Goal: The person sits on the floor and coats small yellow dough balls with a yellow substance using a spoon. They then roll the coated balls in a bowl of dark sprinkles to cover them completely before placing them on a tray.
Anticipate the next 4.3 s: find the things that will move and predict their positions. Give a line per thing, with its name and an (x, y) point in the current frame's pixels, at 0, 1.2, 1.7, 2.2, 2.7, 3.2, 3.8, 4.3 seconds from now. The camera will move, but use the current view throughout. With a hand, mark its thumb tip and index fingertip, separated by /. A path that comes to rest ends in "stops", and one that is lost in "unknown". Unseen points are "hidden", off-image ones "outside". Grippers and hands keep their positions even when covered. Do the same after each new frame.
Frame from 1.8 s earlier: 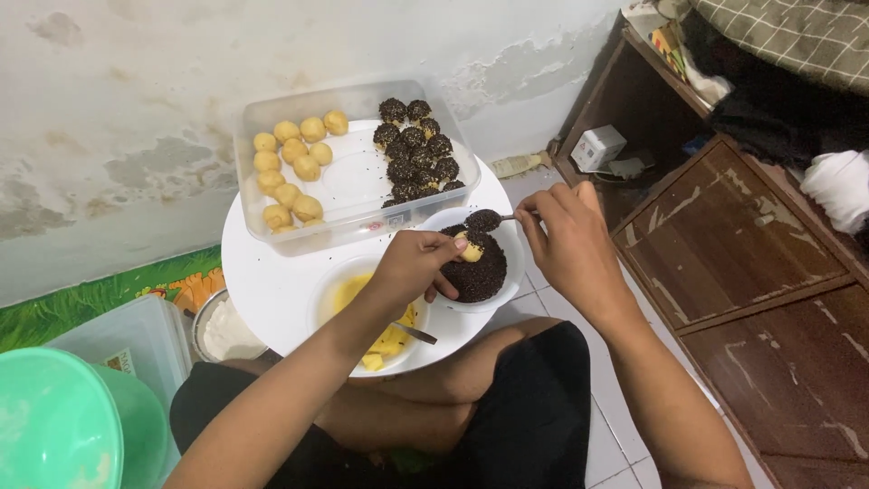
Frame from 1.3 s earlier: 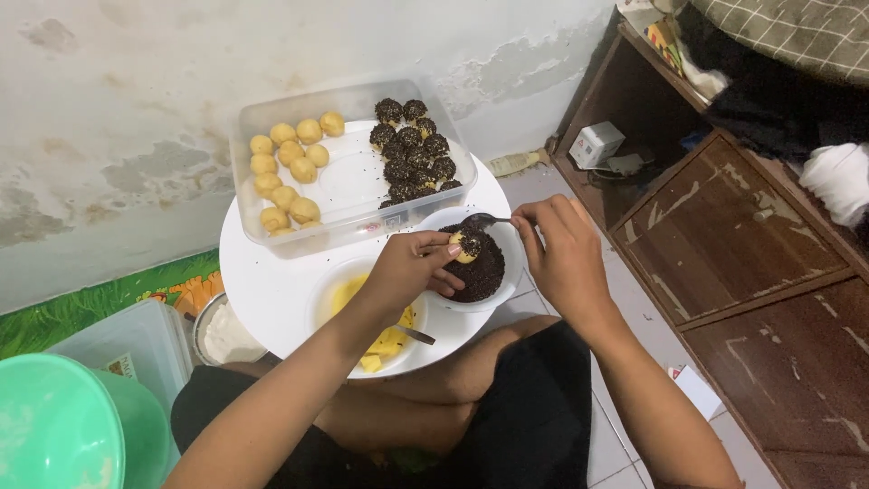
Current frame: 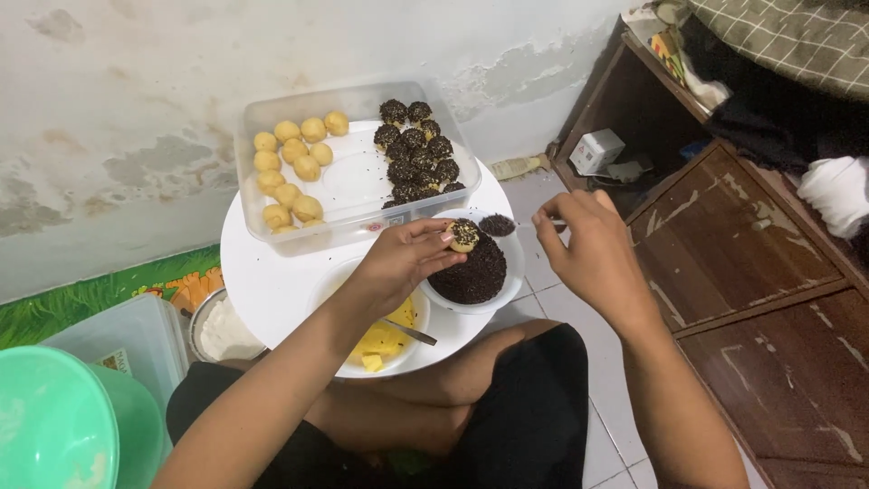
small metal spoon: (516, 224) (508, 237) (500, 261) (510, 220) (501, 215) (501, 210) (500, 215) (520, 225)
right hand: (541, 219)/(543, 221) (525, 234)/(529, 235) (513, 259)/(516, 257) (535, 216)/(536, 217) (524, 215)/(526, 215) (523, 206)/(526, 208) (521, 211)/(524, 214) (538, 221)/(543, 223)

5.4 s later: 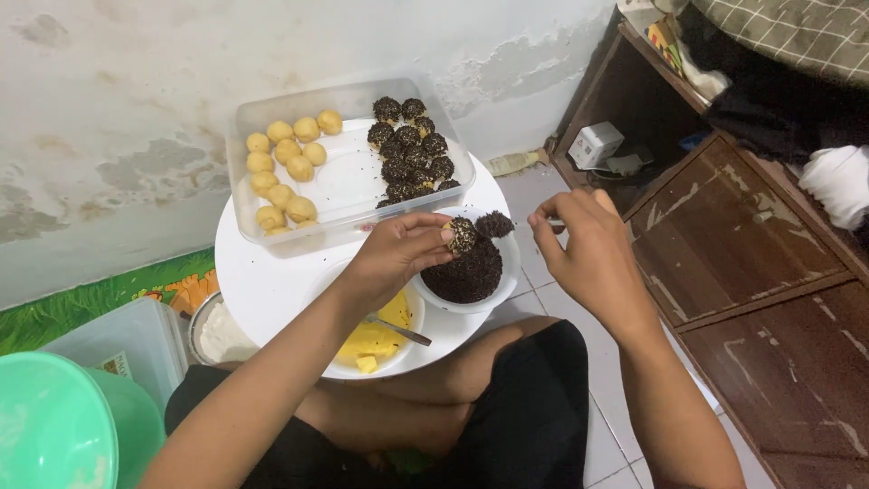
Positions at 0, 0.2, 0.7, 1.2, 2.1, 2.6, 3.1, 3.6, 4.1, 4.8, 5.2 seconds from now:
small metal spoon: (515, 224) (501, 216) (510, 221) (487, 267) (498, 213) (500, 235) (501, 254) (496, 220) (503, 222) (489, 267) (514, 225)
left hand: (453, 234)/(453, 222) (457, 232)/(458, 230) (459, 246)/(445, 228) (455, 247)/(450, 222) (456, 223)/(451, 235) (448, 267)/(449, 239) (450, 234)/(448, 223) (454, 231)/(452, 236) (453, 236)/(437, 223) (444, 224)/(443, 220) (448, 219)/(449, 235)
right hand: (537, 221)/(538, 223) (526, 213)/(526, 216) (524, 215)/(533, 218) (496, 263)/(499, 260) (518, 210)/(523, 211) (511, 227)/(524, 231) (519, 250)/(522, 249) (517, 220)/(519, 219) (525, 222)/(529, 223) (502, 263)/(503, 261) (538, 222)/(540, 224)

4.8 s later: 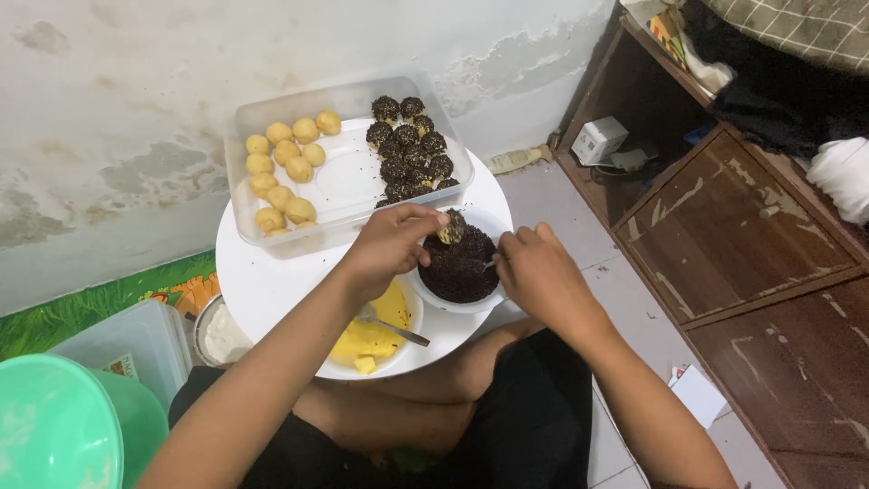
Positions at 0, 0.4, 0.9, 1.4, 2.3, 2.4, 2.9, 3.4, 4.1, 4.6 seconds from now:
sprinkle-topped dough ball: (451, 227) (455, 232) (458, 232) (458, 243) (459, 227) (459, 228) (450, 229) (456, 242) stops
small metal spoon: (489, 265) (512, 223) (496, 211) (501, 237) (510, 215) (506, 211) (510, 206) (489, 266) (497, 223) (505, 230)
left hand: (442, 223)/(442, 219) (446, 217)/(449, 234) (448, 215)/(452, 238) (453, 261)/(458, 235) (452, 221)/(451, 219) (451, 221)/(452, 219) (455, 231)/(444, 221) (450, 245)/(465, 226) (453, 261)/(459, 242) (454, 257)/(450, 224)
right hand: (501, 261)/(503, 259) (536, 220)/(539, 222) (520, 207)/(525, 215) (517, 229)/(525, 231) (539, 210)/(542, 212) (533, 205)/(535, 210) (532, 204)/(539, 206) (499, 259)/(507, 258) (522, 219)/(527, 220) (526, 224)/(531, 224)

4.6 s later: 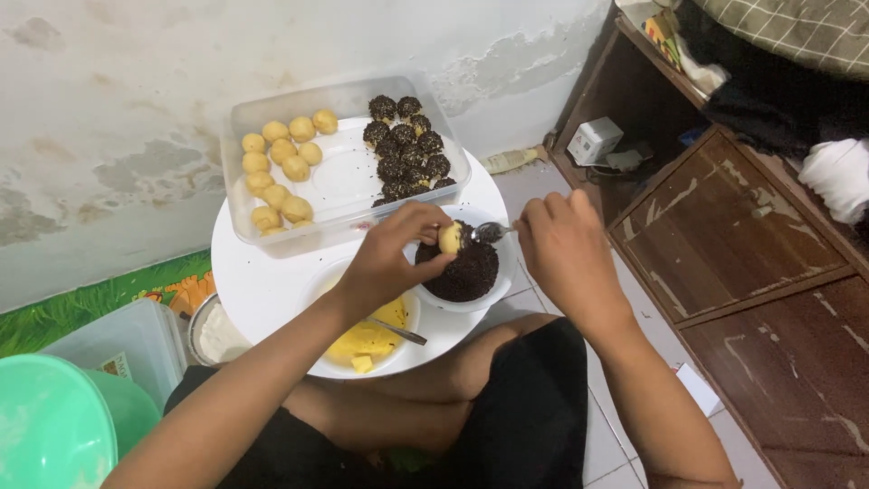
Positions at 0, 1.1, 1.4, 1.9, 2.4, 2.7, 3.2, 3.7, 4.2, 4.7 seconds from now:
sprinkle-topped dough ball: (452, 238) (446, 228) (451, 229) (443, 223) (439, 219) (451, 229) (452, 227) (456, 233) (446, 235) (454, 240)
small metal spoon: (504, 230) (496, 212) (488, 209) (484, 252) (505, 230) (494, 209) (491, 205) (503, 229) (497, 248) (492, 211)
left hand: (453, 256)/(450, 224) (434, 213)/(440, 230) (437, 214)/(443, 233) (447, 221)/(432, 215) (431, 210)/(429, 217) (448, 212)/(440, 223) (447, 210)/(436, 219) (454, 243)/(453, 221) (447, 252)/(444, 225) (456, 254)/(447, 234)
right hand: (524, 223)/(530, 224) (520, 207)/(523, 211) (509, 206)/(515, 207) (501, 250)/(502, 247) (529, 226)/(534, 227) (516, 203)/(522, 204) (511, 203)/(523, 206) (516, 222)/(529, 227) (518, 242)/(521, 242) (514, 206)/(520, 208)

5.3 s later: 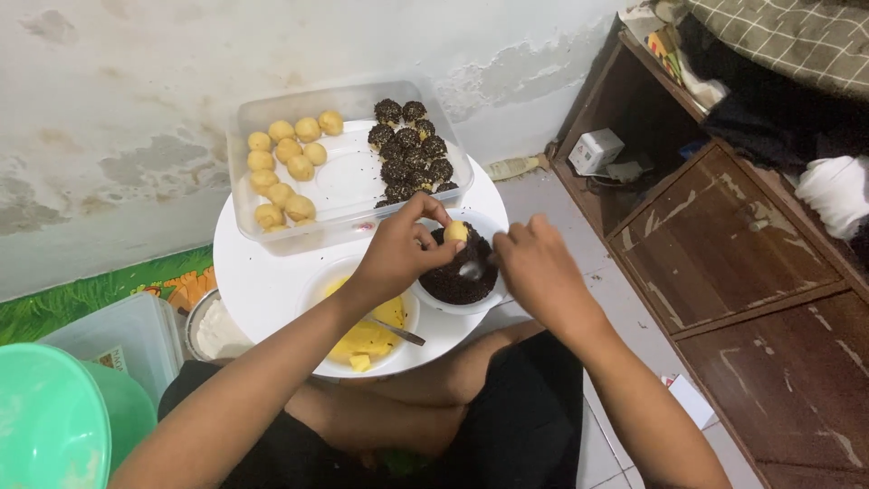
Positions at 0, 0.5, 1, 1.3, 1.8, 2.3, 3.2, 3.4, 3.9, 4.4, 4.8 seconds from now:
sprinkle-topped dough ball: (456, 235) (447, 234) (447, 233) (452, 230) (450, 223) (449, 227) (448, 225) (442, 220) (448, 225) (449, 228) (446, 235)
small metal spoon: (483, 264) (512, 227) (503, 204) (492, 250) (502, 239) (492, 211) (484, 266) (498, 246) (489, 211) (496, 246) (494, 238)
left hand: (457, 243)/(443, 224) (451, 247)/(433, 229) (451, 243)/(434, 225) (450, 226)/(436, 224) (437, 212)/(438, 219) (441, 212)/(436, 225) (451, 231)/(430, 219) (436, 211)/(426, 217) (438, 208)/(435, 224) (454, 228)/(432, 222) (457, 245)/(437, 223)
right hand: (498, 257)/(500, 252) (537, 222)/(540, 224) (524, 202)/(530, 203) (509, 244)/(514, 242) (530, 235)/(532, 236) (514, 207)/(519, 209) (493, 259)/(497, 259) (518, 241)/(523, 242) (511, 206)/(517, 207) (512, 236)/(520, 240) (509, 232)/(518, 236)

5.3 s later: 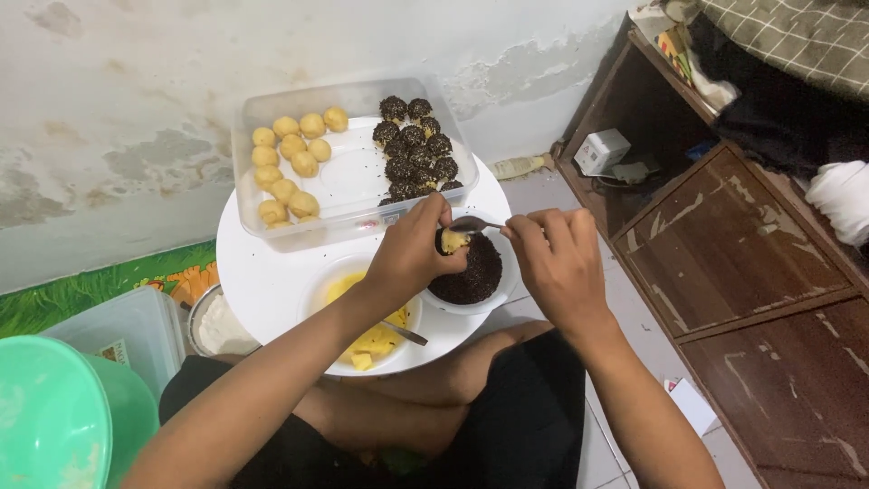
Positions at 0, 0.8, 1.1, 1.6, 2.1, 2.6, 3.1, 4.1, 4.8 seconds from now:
sprinkle-topped dough ball: (455, 240) (453, 239) (459, 224) (467, 231) (467, 234) (426, 157) (350, 94) (363, 109) (361, 112)
small metal spoon: (487, 224) (501, 221) (486, 261) (470, 264) stops
left hand: (467, 254)/(445, 226) (463, 252)/(446, 224) (451, 218)/(437, 215) (454, 218)/(451, 226) (451, 220)/(447, 226) (413, 266)/(412, 244) (348, 246)/(341, 225) (336, 233)/(334, 216) (334, 236)/(333, 220)
right hand: (509, 222)/(513, 224) (524, 219)/(528, 220) (504, 254)/(501, 251) (473, 266)/(474, 182) (468, 259)/(465, 182) (427, 183)/(422, 116) (348, 109)/(348, 64) (371, 119)/(370, 69) (375, 112)/(371, 74)

